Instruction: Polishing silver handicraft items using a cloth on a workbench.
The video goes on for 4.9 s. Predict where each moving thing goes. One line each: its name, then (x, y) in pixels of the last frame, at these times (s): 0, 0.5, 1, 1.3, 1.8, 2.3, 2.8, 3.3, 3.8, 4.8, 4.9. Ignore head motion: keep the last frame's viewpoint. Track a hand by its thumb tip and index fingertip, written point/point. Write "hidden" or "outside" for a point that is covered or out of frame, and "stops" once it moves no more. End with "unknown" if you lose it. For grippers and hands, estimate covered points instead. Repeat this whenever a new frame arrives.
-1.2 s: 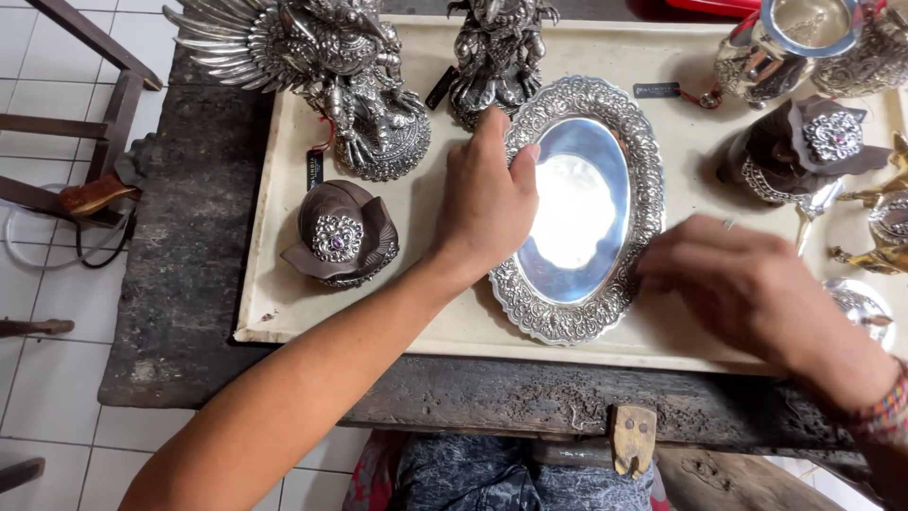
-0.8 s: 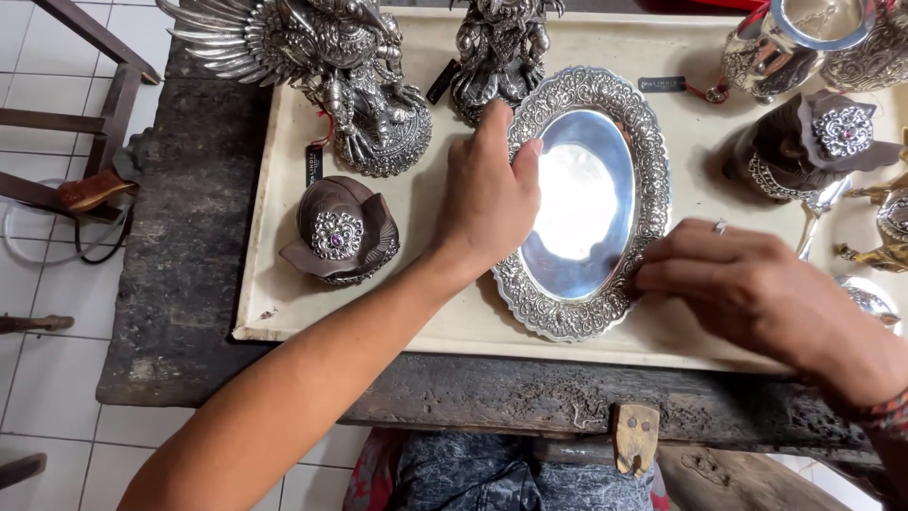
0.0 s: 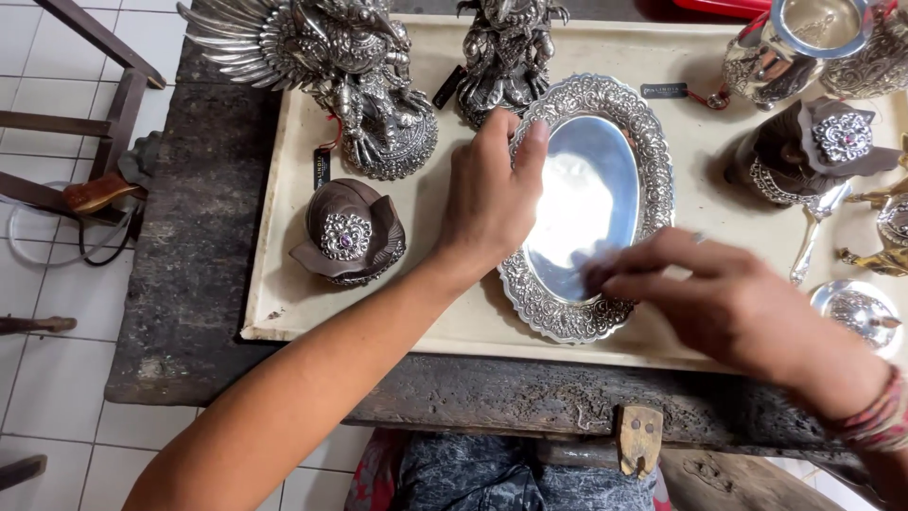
small dark reddish polishing cloth: (594, 275) (491, 249) (503, 183) (532, 156) (554, 118) (625, 96) (628, 86) (526, 131) hidden hidden (535, 272)
left hand: (537, 122)/(523, 153) (426, 100)/(514, 111) (446, 98)/(542, 126) (504, 105)/(523, 167) (521, 130)/(535, 139) (513, 132)/(529, 136) (506, 130)/(522, 133) (500, 109)/(512, 159) (512, 129)/(485, 169) (518, 133)/(514, 172) (518, 134)/(514, 174)
right hand: (630, 302)/(597, 286) (491, 254)/(491, 240) (496, 148)/(522, 161) (532, 116)/(555, 137) (564, 87)/(597, 106) (644, 73)/(675, 97) (637, 97)/(628, 78) (538, 136)/(519, 121) (516, 241)/(491, 232) (511, 330)/(496, 313) (525, 349)/(508, 332)

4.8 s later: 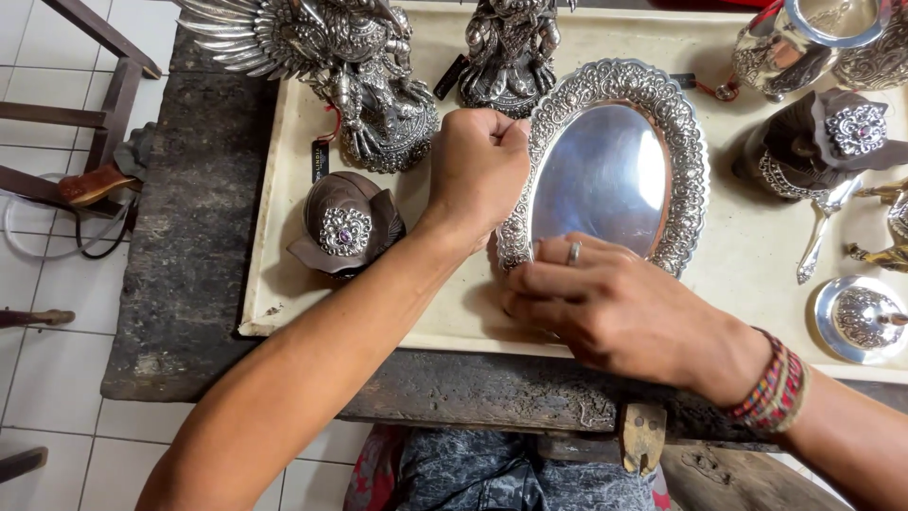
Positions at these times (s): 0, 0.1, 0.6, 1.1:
small dark reddish polishing cloth: hidden (545, 267) (557, 271) (569, 275)
right hand: (521, 327)/(505, 309) (536, 346)/(517, 328) (513, 296)/(516, 282) (579, 361)/(554, 333)

